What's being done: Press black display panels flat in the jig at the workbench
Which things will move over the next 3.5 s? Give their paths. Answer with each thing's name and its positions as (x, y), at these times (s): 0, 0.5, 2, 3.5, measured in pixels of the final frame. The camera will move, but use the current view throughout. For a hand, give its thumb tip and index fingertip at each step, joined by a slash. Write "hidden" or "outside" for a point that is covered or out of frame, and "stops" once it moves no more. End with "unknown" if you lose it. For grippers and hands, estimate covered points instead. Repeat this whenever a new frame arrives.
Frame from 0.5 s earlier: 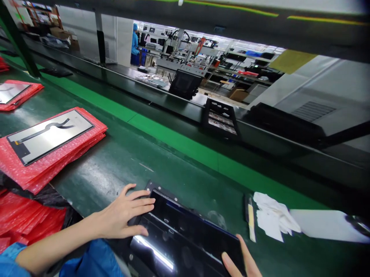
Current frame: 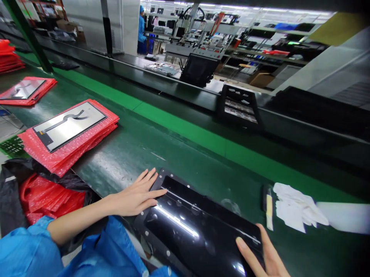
black display panel: (199, 231) (200, 233) (189, 235) (189, 235)
left hand: (155, 202)/(167, 190) (156, 218)/(168, 191) (159, 204)/(169, 182) (157, 248)/(158, 193)

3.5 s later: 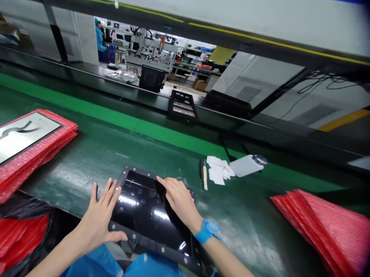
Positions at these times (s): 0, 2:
left hand: (126, 236)/(121, 186) (195, 136)/(194, 130)

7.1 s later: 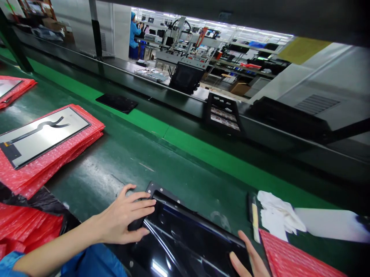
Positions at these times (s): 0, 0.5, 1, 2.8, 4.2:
black display panel: (191, 245) (191, 255) (192, 262) (178, 252) (178, 252)
left hand: (144, 229)/(157, 209) (142, 213)/(152, 197) (143, 226)/(157, 206) (153, 219)/(161, 192) (152, 215)/(157, 189)

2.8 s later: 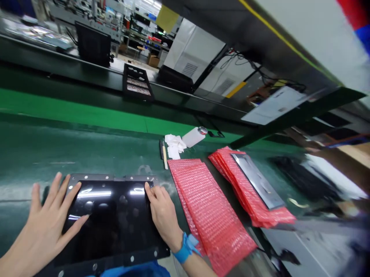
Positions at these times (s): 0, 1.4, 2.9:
right hand: (154, 197)/(143, 184) (166, 222)/(159, 202) (149, 186)/(153, 174)

